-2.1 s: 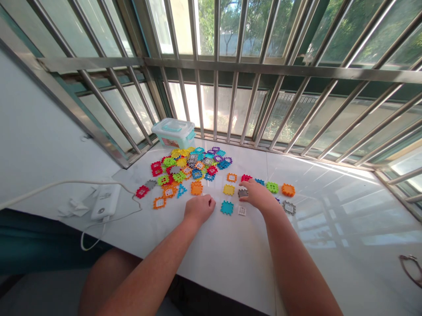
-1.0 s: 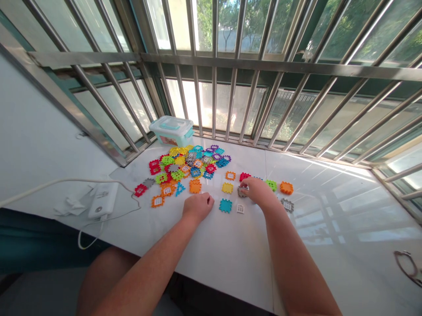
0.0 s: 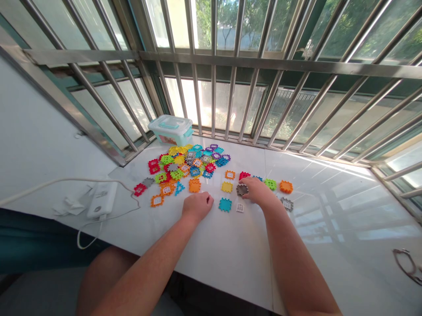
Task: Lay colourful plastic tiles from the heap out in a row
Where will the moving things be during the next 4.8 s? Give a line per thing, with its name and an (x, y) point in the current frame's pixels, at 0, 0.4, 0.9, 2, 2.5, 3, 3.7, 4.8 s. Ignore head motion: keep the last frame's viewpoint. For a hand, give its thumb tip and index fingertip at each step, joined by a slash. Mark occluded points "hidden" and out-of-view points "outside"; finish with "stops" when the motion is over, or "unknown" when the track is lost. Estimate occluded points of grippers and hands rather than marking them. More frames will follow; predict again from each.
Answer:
grey square plastic tile: (173, 167) (173, 167) (173, 167) (173, 167) (181, 171) (190, 175) (260, 237) (249, 234)
right hand: (245, 197)/(240, 184) (244, 196)/(239, 186) (243, 196)/(240, 187) (197, 183)/(197, 178) (172, 170)/(171, 170) (186, 176)/(186, 175) (262, 244)/(260, 230) (254, 237)/(257, 230)

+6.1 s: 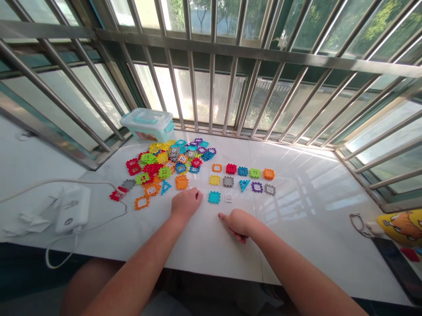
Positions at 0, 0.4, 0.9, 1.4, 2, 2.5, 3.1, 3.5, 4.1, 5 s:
grey square plastic tile: hidden hidden (238, 224) (236, 226) (236, 225) (236, 221) (235, 225) (234, 195) (227, 180) (227, 180)
right hand: (218, 214)/(231, 232) (224, 212)/(239, 236) (236, 225)/(242, 218) (237, 223)/(235, 218) (239, 223)/(239, 219) (241, 226)/(238, 226) (237, 232)/(235, 218) (237, 199)/(236, 187) (230, 185)/(229, 175) (230, 185)/(229, 176)

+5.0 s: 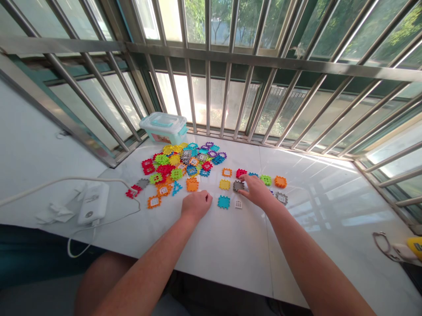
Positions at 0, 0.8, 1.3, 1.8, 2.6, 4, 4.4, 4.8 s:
grey square plastic tile: (143, 183) (143, 183) (143, 183) (143, 183) (143, 183) (147, 172) (176, 182) (245, 179)
right hand: (240, 191)/(239, 181) (238, 191)/(237, 180) (238, 191)/(237, 180) (242, 185)/(242, 176) (171, 275)/(174, 268) (149, 179)/(155, 173) (183, 190)/(188, 186) (250, 186)/(256, 184)

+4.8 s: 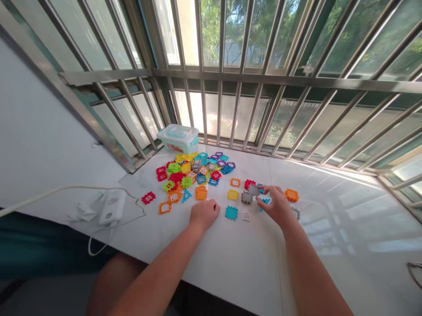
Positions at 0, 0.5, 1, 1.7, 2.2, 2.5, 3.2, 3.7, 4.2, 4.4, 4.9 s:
grey square plastic tile: (254, 190) (249, 195) stops
right hand: (259, 197)/(265, 195) (254, 202)/(256, 198) (253, 202)/(254, 197) (253, 202)/(253, 196) (252, 203)/(250, 199) (251, 203)/(246, 198) (250, 201)/(245, 197) (250, 201)/(246, 199) (249, 201)/(246, 200) (249, 202)/(246, 200) (248, 202)/(243, 190)

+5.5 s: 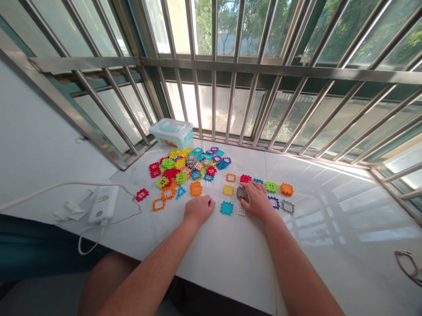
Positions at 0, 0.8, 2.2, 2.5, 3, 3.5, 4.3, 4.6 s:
right hand: (242, 198)/(240, 185) (243, 197)/(241, 185) (244, 198)/(242, 186) (243, 198)/(242, 186) (243, 197)/(241, 186) (242, 197)/(241, 186) (211, 234)/(209, 235) (213, 231)/(212, 234)

